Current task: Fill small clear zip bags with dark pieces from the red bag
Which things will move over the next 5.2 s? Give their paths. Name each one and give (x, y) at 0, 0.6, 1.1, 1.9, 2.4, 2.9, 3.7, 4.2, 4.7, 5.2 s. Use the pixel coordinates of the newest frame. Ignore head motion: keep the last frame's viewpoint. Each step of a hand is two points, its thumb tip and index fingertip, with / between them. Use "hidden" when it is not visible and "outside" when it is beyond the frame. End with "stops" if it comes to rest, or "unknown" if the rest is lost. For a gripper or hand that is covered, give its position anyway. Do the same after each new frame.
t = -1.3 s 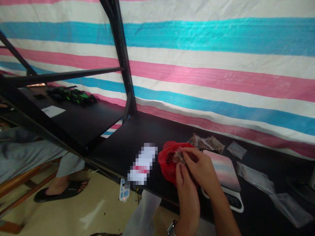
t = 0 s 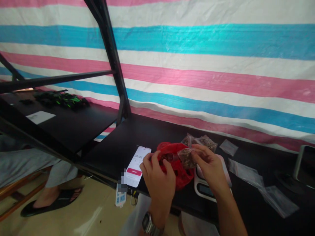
small clear zip bag: (187, 158) (191, 155) (217, 166) (219, 167) (219, 167) (217, 166) (195, 157) (179, 158) (180, 158) (181, 162)
left hand: (160, 160)/(160, 153) (162, 159)/(165, 154) (194, 166)/(198, 162) (200, 164)/(203, 156) (186, 168)/(195, 170) (177, 168)/(185, 170) (176, 169)/(180, 164) (173, 166)/(177, 166) (182, 172)/(183, 164) (183, 167)/(179, 163)
right hand: (190, 151)/(191, 147) (196, 149)/(196, 146) (226, 155)/(224, 157) (233, 156)/(229, 153) (242, 156)/(233, 157) (225, 156)/(220, 153) (198, 147)/(196, 145) (181, 150)/(176, 149) (184, 146)/(182, 146) (184, 155)/(179, 153)

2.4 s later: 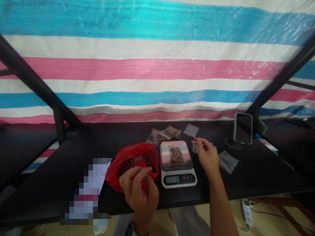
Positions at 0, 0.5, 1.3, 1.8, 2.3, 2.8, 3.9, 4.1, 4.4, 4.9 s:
small clear zip bag: (176, 156) (176, 156) (146, 158) (133, 164) (133, 164) (138, 166) (141, 164) (147, 164) (173, 153) (176, 156)
left hand: (143, 172)/(151, 170) (134, 175)/(140, 175) (133, 176)/(138, 168) (131, 174)/(139, 171) (140, 177)/(141, 167) (143, 170)/(144, 165) (141, 171)/(142, 164) (144, 172)/(144, 164) (151, 172)/(157, 169) (153, 177)/(160, 177)
right hand: (196, 138)/(192, 140) (183, 142)/(181, 140) (152, 144)/(151, 142) (135, 154)/(130, 155) (135, 149)/(136, 149) (136, 159)/(133, 158) (139, 153)/(141, 146) (147, 149)/(150, 151) (175, 140)/(177, 143) (187, 140)/(187, 137)

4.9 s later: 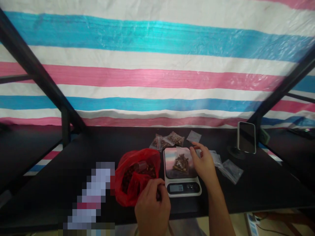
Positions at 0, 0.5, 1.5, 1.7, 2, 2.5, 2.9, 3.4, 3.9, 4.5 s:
small clear zip bag: (181, 163) (181, 163) (177, 164) (160, 169) (136, 192) (127, 197) (127, 198) (128, 192) (138, 178) (137, 176)
small clear plastic cup: (141, 167) (141, 167) (141, 167) (141, 167) (141, 167) (135, 165) (133, 166) (132, 169) (145, 154) (136, 161)
left hand: (157, 184)/(164, 185) (157, 184)/(165, 188) (166, 180)/(157, 165) (166, 176)/(155, 161) (140, 188)/(135, 183) (126, 196)/(124, 192) (124, 196)/(124, 190) (126, 190)/(127, 184) (140, 175)/(140, 170) (131, 179)/(135, 165)
right hand: (192, 147)/(191, 144) (196, 147)/(192, 146) (182, 152)/(182, 149) (168, 159)/(168, 156) (146, 155)/(143, 156) (137, 164)/(131, 164) (133, 168)/(128, 167) (128, 174)/(125, 173) (142, 151)/(145, 151) (137, 161)/(138, 156)

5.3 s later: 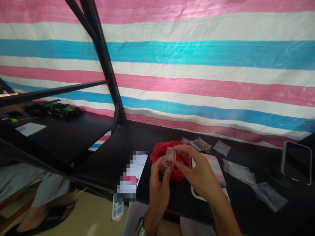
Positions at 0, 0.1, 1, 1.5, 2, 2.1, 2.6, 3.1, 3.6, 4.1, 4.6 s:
small clear zip bag: (166, 165) (166, 166) (160, 177) (158, 173) (182, 173) (189, 172) (207, 167) (207, 167) (208, 166) (200, 174) (190, 173)
small clear plastic cup: (170, 155) (173, 149) (177, 152) (177, 171) (176, 168) (175, 168) (174, 165) stops
left hand: (167, 166)/(164, 158) (165, 166)/(162, 158) (158, 172)/(158, 169) (156, 168)/(156, 165) (179, 176)/(181, 166) (182, 177)/(183, 163) (165, 167)/(168, 164) (172, 171)/(177, 171) (171, 172)/(177, 173) (196, 178)/(186, 162) (183, 170)/(179, 162)
right hand: (175, 159)/(172, 150) (178, 154)/(176, 146) (176, 155)/(173, 150) (180, 177)/(172, 174) (186, 172)/(182, 160) (194, 163)/(193, 161) (223, 153)/(219, 152) (236, 154)/(228, 158) (220, 155)/(215, 155) (205, 166)/(203, 155) (194, 165)/(194, 155)

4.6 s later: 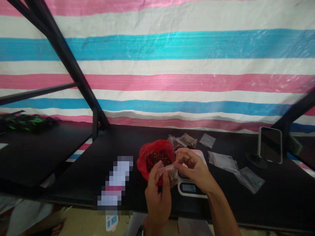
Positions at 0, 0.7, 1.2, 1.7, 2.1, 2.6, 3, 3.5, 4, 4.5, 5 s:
small clear zip bag: (170, 174) (168, 173) (169, 175) (170, 174) (175, 171) (185, 139) (161, 138) stops
small clear zip bag: (207, 140) (207, 140) (207, 140) (207, 140) (207, 140) (207, 140) (207, 140) (205, 140) (186, 182) (142, 175) (145, 181)
left hand: (165, 171)/(162, 162) (163, 170)/(158, 162) (163, 172)/(160, 163) (164, 169)/(167, 167) (167, 170)/(170, 174) (169, 185)/(173, 174) (158, 180)/(163, 173) (168, 183)/(178, 185) (190, 184)/(182, 169) (145, 172)/(141, 166) (143, 177)/(141, 171)
right hand: (174, 164)/(175, 154) (172, 165)/(172, 151) (172, 166)/(172, 152) (172, 168)/(170, 156) (172, 171)/(170, 160) (187, 130)/(191, 129) (170, 137)/(165, 137) (206, 140)/(205, 143) (193, 183)/(190, 187) (158, 167)/(156, 163) (163, 169)/(159, 162)

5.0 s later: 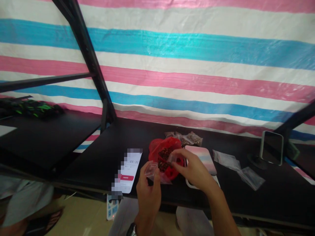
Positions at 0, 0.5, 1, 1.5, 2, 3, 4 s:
small clear zip bag: (155, 173) (160, 179) (158, 172) (163, 168) (161, 172) (154, 168) (162, 167)
small clear plastic cup: (171, 159) (170, 159) (171, 158) (169, 158) (176, 156) (166, 157) (164, 157)
left hand: (155, 168)/(151, 163) (159, 170)/(157, 166) (161, 167)/(156, 162) (167, 163)/(164, 159) (165, 165)/(157, 160) (156, 158)/(154, 160) (166, 164)/(163, 156)
right hand: (174, 162)/(170, 156) (173, 159)/(169, 156) (173, 156)/(170, 157) (171, 163)/(168, 157) (176, 159)/(174, 154) (166, 160)/(161, 159) (170, 162)/(165, 154)

